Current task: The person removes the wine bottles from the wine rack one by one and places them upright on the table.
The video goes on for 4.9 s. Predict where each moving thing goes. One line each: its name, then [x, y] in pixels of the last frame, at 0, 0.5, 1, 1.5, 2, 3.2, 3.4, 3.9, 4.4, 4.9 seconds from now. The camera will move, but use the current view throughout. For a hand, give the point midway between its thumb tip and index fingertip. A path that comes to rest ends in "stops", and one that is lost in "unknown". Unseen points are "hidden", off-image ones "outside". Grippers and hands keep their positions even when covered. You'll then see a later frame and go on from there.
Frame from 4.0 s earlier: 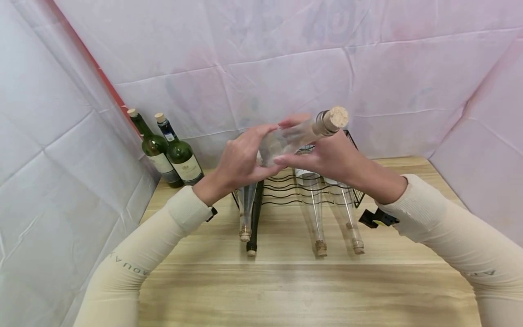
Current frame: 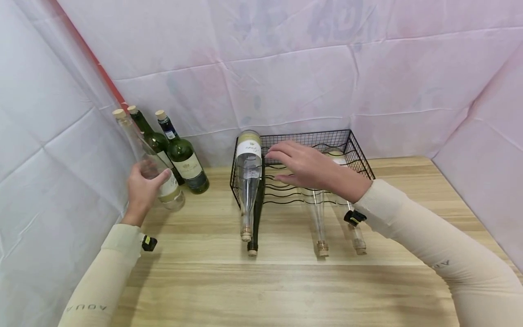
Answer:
clear corked bottle with white and gold label: [248, 177] [248, 177] [248, 177] [248, 177] [248, 177] [248, 176] [248, 175] [248, 172] [251, 164] [254, 152]
left hand: [164, 165] [162, 167] [163, 166] [162, 166] [161, 166] [156, 166] [153, 166] [150, 166] stops
right hand: [278, 169] [270, 172] [263, 180] [258, 185] [252, 186] [248, 186] [248, 187] [249, 181] [252, 167] [257, 153]

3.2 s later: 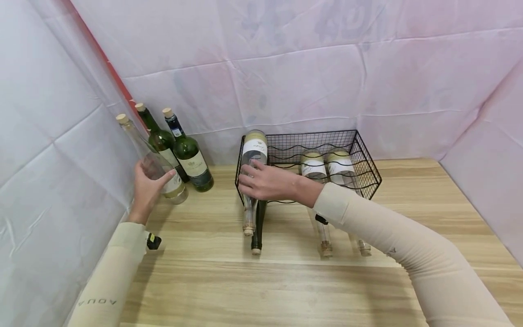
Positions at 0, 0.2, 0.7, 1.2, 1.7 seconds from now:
clear corked bottle with white and gold label: [253, 175] [253, 174] [253, 171] [257, 163] [261, 151]
right hand: [253, 185] [254, 185] [255, 180] [258, 166] [263, 152]

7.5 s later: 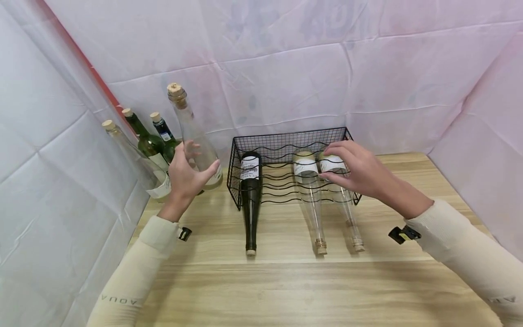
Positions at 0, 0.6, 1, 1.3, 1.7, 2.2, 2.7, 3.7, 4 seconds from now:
clear corked bottle with white and gold label: [197, 146] [199, 159] [201, 164] [202, 166] stops
left hand: [212, 151] [213, 164] [214, 168] [214, 170] [215, 173] stops
right hand: [333, 165] [339, 180] [341, 189] [343, 194] [350, 198] [358, 194] [364, 178] [368, 162] [368, 165]

